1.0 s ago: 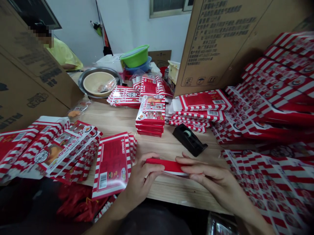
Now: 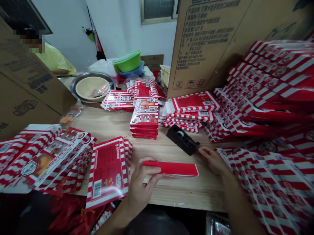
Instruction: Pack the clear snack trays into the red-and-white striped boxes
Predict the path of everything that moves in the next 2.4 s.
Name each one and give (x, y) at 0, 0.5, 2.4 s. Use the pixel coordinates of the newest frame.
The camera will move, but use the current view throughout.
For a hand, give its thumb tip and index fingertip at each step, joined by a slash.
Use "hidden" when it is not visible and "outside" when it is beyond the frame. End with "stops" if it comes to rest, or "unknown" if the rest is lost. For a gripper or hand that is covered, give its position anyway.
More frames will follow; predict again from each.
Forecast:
red-and-white striped snack box: (170, 170) (175, 170) (138, 177)
stack of red-and-white striped boxes: (109, 170) (109, 170) (122, 185)
left hand: (157, 171)/(159, 171) (164, 173)/(165, 175) unknown
right hand: (197, 146)/(198, 150) (210, 153)/(208, 158) (141, 183)/(145, 170)

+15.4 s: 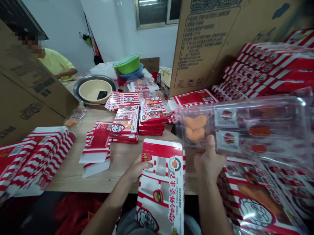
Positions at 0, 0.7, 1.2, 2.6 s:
clear plastic snack tray: (243, 129) (186, 126) (178, 133) hidden
red-and-white striped snack box: (161, 189) (165, 194) (164, 197) (162, 202)
left hand: (154, 166)/(154, 156) (155, 158)/(156, 157) (155, 156)/(150, 165) (157, 175)/(149, 155)
right hand: (207, 134)/(208, 134) (185, 137)/(183, 137) (183, 142)/(180, 134) (179, 167)/(188, 180)

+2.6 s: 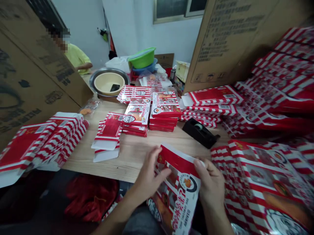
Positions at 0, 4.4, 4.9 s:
red-and-white striped snack box: (174, 193) (84, 151) (84, 151)
clear plastic snack tray: hidden (187, 149) (168, 148)
left hand: (167, 168)/(160, 148) (132, 150)/(133, 156) (141, 169)/(143, 162)
right hand: (195, 161)/(203, 177) (198, 142)/(198, 130) (182, 154)/(185, 148)

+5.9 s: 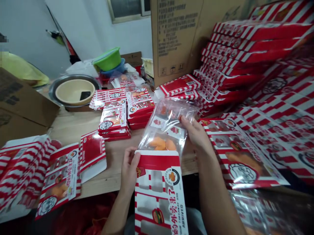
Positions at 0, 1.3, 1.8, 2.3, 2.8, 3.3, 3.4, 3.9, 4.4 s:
clear plastic snack tray: (167, 129) (162, 195) (166, 202) (156, 163) (147, 153) (140, 154) (140, 155) hidden hidden
red-and-white striped snack box: (159, 197) (165, 213) (169, 208) (156, 167) (147, 152) (142, 152) (143, 151) (145, 151) (147, 157)
left hand: (138, 151)/(134, 149) (144, 161)/(143, 160) (150, 167)/(148, 158) (145, 174)/(140, 161) (129, 152)/(133, 146) (127, 148)/(132, 150) (128, 150)/(132, 154) (129, 157)/(132, 165) (127, 154)/(129, 150)
right hand: (182, 116)/(178, 117) (176, 156)/(172, 157) (187, 161)/(184, 164) (164, 177)/(160, 177) (165, 145)/(164, 150) (156, 152)/(153, 152) (154, 153)/(153, 151) (159, 148)/(154, 136) (166, 158)/(156, 149)

